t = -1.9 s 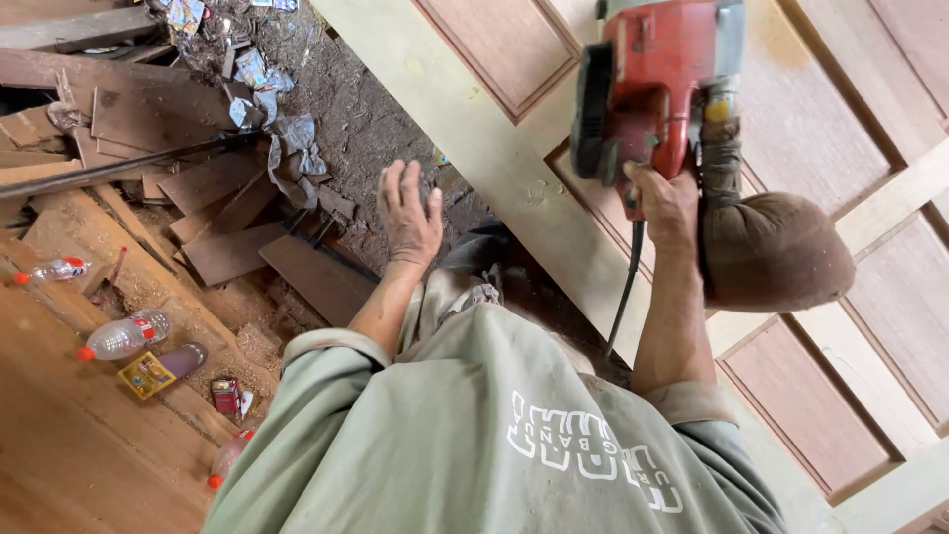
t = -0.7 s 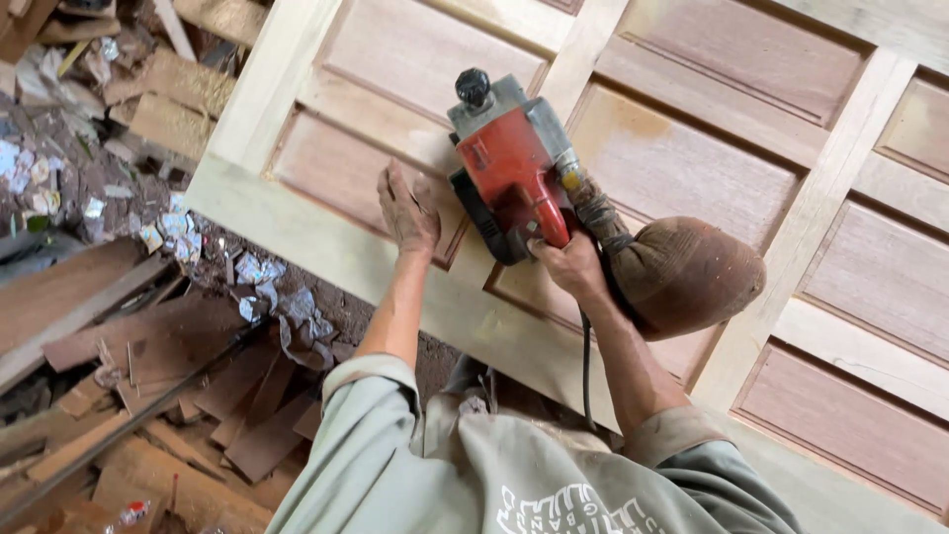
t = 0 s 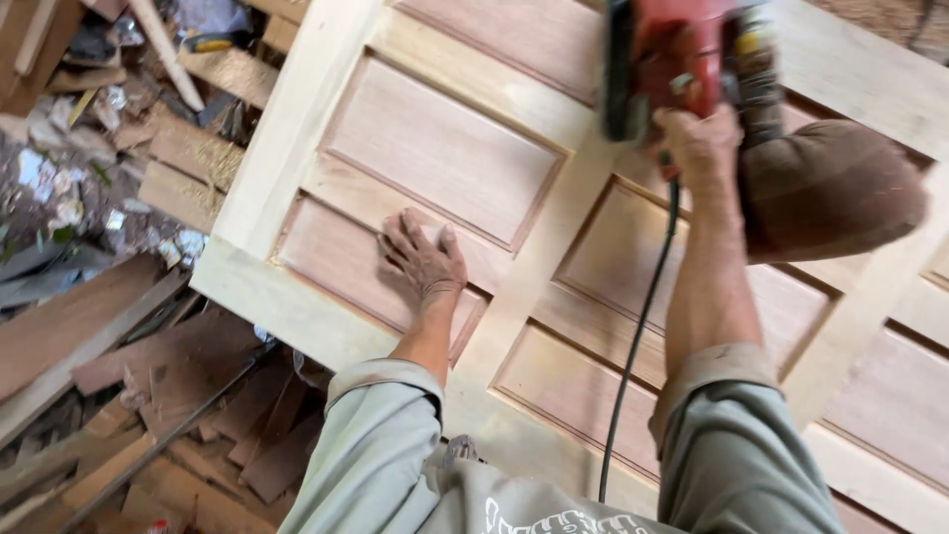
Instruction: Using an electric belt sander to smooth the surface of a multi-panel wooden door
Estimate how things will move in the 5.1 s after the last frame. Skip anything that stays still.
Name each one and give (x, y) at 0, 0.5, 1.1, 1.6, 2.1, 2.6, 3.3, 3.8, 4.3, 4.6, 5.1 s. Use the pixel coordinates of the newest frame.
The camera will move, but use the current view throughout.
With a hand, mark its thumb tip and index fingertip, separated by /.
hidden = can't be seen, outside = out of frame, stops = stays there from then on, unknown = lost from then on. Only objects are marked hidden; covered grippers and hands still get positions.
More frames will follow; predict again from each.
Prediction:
red belt sander with brown dust bag: (682, 44) (687, 63) (526, 80) (381, 8) (395, 17) (559, 99) (423, 15) outside (469, 45) (573, 97) (541, 88)
left hand: (448, 226)/(407, 210) (444, 226)/(402, 210) (442, 256)/(406, 218) (277, 149)/(245, 136) (267, 139)/(240, 129) (263, 136)/(238, 128) (267, 142)/(240, 132) (269, 141)/(245, 133) (271, 138)/(247, 130) (268, 136)/(243, 128) (260, 136)/(240, 129)
right hand: (659, 110)/(674, 111) (652, 150)/(674, 107) (504, 160)/(516, 147) (372, 92)/(385, 80) (380, 102)/(394, 88) (505, 162)/(526, 156) (399, 107)/(414, 90) (325, 84)/(340, 70) (434, 123)/(450, 114) (517, 156)/(550, 154) (493, 153)/(519, 142)

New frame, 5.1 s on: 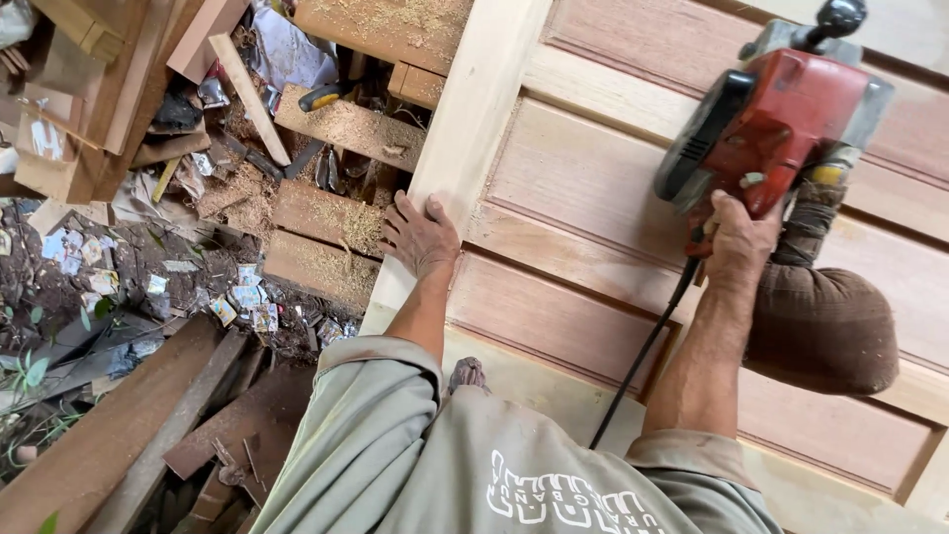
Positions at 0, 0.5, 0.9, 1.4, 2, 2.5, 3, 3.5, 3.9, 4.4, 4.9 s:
red belt sander with brown dust bag: (786, 126) (611, 60) (514, 63) (450, 178) (568, 260) (719, 334) (571, 258) (512, 249) (681, 300) (713, 319) (522, 236)
left hand: (430, 199)/(399, 194) (433, 205)/(401, 197) (430, 204)/(400, 197) (388, 219)/(361, 192) (566, 288)/(522, 234) (711, 359)/(697, 288) (562, 278)/(530, 225) (510, 279)/(478, 232) (672, 317)/(654, 261) (702, 335)/(683, 266) (515, 253)/(478, 206)
right hand: (719, 193)/(747, 179) (580, 150)/(592, 136) (515, 153)/(528, 146) (467, 259)/(481, 235) (550, 339)/(565, 318) (654, 407)/(674, 394) (546, 336)/(557, 306) (502, 322)/(519, 292) (631, 372)/(650, 344) (652, 391)/(669, 365) (514, 323)/(529, 289)

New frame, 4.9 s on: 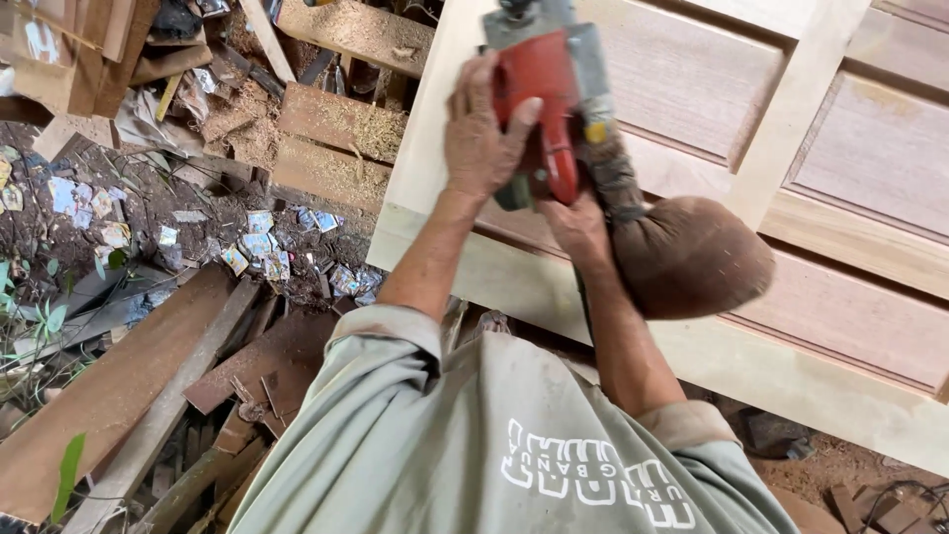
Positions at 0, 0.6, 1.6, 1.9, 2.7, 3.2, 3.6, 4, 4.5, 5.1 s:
red belt sander with brown dust bag: (541, 89) (461, 109) (761, 179) (654, 147) (415, 206) (426, 178) (472, 29) outside outside outside
left hand: (533, 104)/(492, 56) (454, 125)/(409, 82) (742, 198)/(731, 127) (641, 166)/(612, 102) (414, 232)/(361, 205) (421, 201)/(369, 178) (397, 97)/(381, 82) (498, 86)/(457, 80) (510, 75)/(463, 67) (510, 72)/(469, 63)
right hand: (532, 195)/(547, 161) (475, 215)/(488, 195) (690, 269)/(708, 253) (620, 244)/(631, 225) (468, 264)/(475, 240) (481, 246)/(477, 220) (508, 124)/(516, 105) outside outside outside

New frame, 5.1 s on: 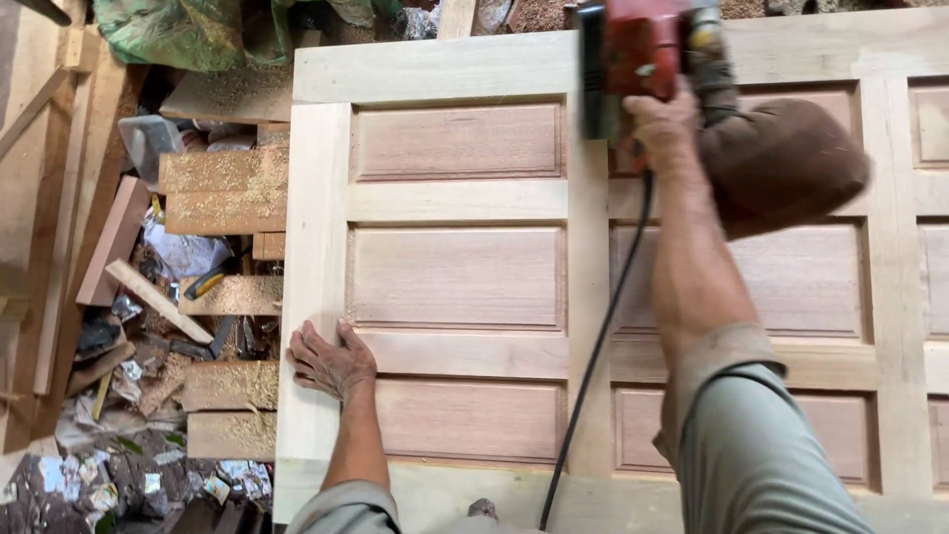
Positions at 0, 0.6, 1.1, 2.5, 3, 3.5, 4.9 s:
red belt sander with brown dust bag: (645, 44) (891, 23) outside (453, 18) outside outside (667, 19)
left hand: (338, 322)/(306, 323) (476, 290)/(433, 283) (469, 289)/(428, 283) (476, 295)/(432, 287) stops
right hand: (626, 98)/(647, 77) (893, 51)/(907, 50) (774, 49)/(799, 40) (457, 89)/(468, 73) (716, 44)/(736, 33) outside (650, 88)/(663, 77)

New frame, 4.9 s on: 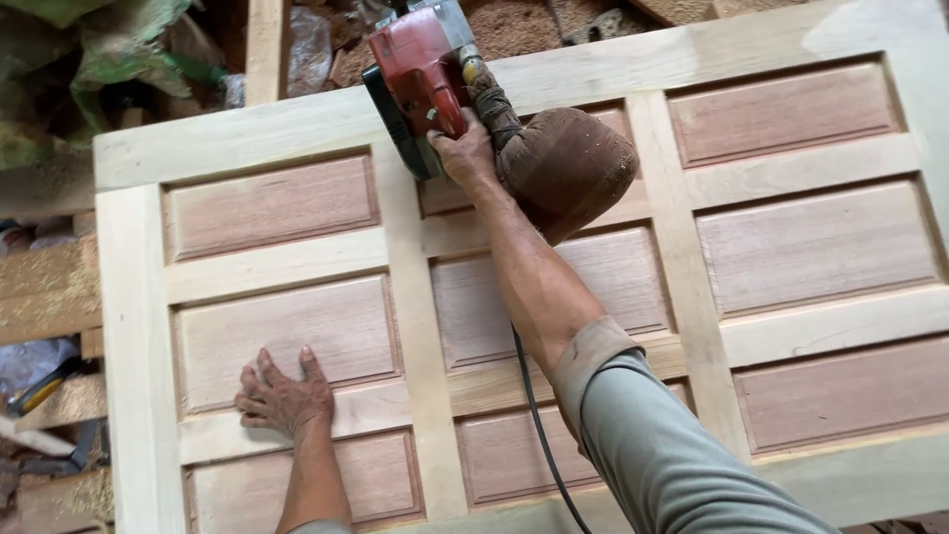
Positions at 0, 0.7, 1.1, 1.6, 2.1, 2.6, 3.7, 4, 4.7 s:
red belt sander with brown dust bag: (421, 67) (766, 6) outside outside (598, 14) (574, 24) outside outside (654, 19)
left hand: (304, 350)/(262, 354) (519, 285)/(475, 264) (617, 251)/(564, 242) (622, 247)/(568, 239) (622, 250)/(566, 242) stops
right hand: (427, 130)/(439, 118) (738, 63)/(752, 56) (872, 30)/(898, 28) (813, 33)/(840, 20) (589, 75)/(604, 57) (579, 100)/(584, 82) outside (916, 17)/(942, 12) (646, 91)/(657, 75)

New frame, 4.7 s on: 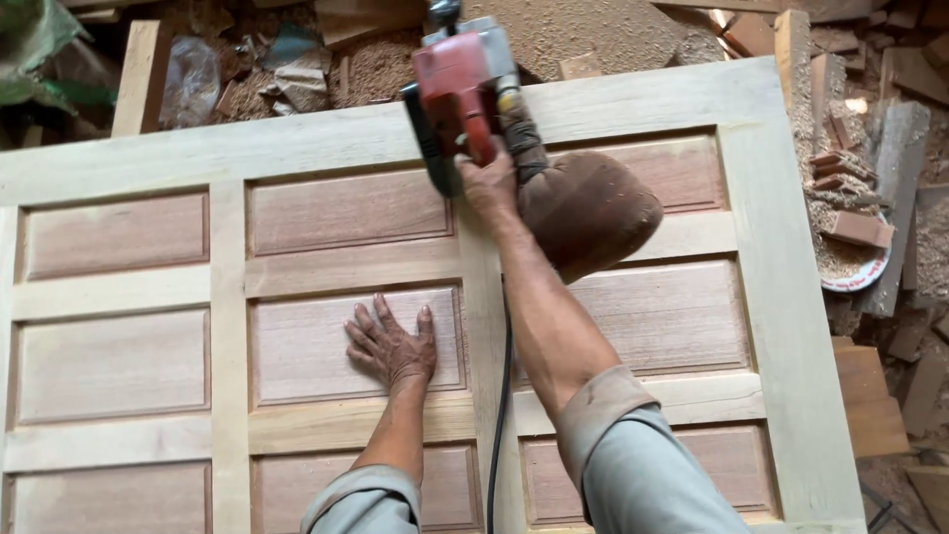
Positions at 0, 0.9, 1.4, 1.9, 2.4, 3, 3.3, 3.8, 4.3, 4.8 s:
red belt sander with brown dust bag: (460, 86) (742, 71) (740, 78) (530, 64) (284, 119) (278, 115) (424, 77) (693, 61) (806, 217) (833, 530)
left hand: (427, 311)/(378, 299) (425, 306)/(375, 294) (429, 309)/(378, 296) (420, 306)/(368, 294) (395, 317)/(368, 296) (422, 324)/(395, 300) (419, 312)/(376, 299) (415, 315)/(373, 301) (422, 315)/(374, 303) (406, 312)/(366, 298)
right hand: (457, 154)/(474, 138) (707, 110)/(727, 101) (743, 102)/(753, 117) (527, 126)/(545, 115) (298, 176)/(314, 154) (295, 181)/(304, 165) (421, 145)/(437, 125) (654, 114)/(672, 105) (754, 247)/(774, 250) (790, 530)/(808, 532)

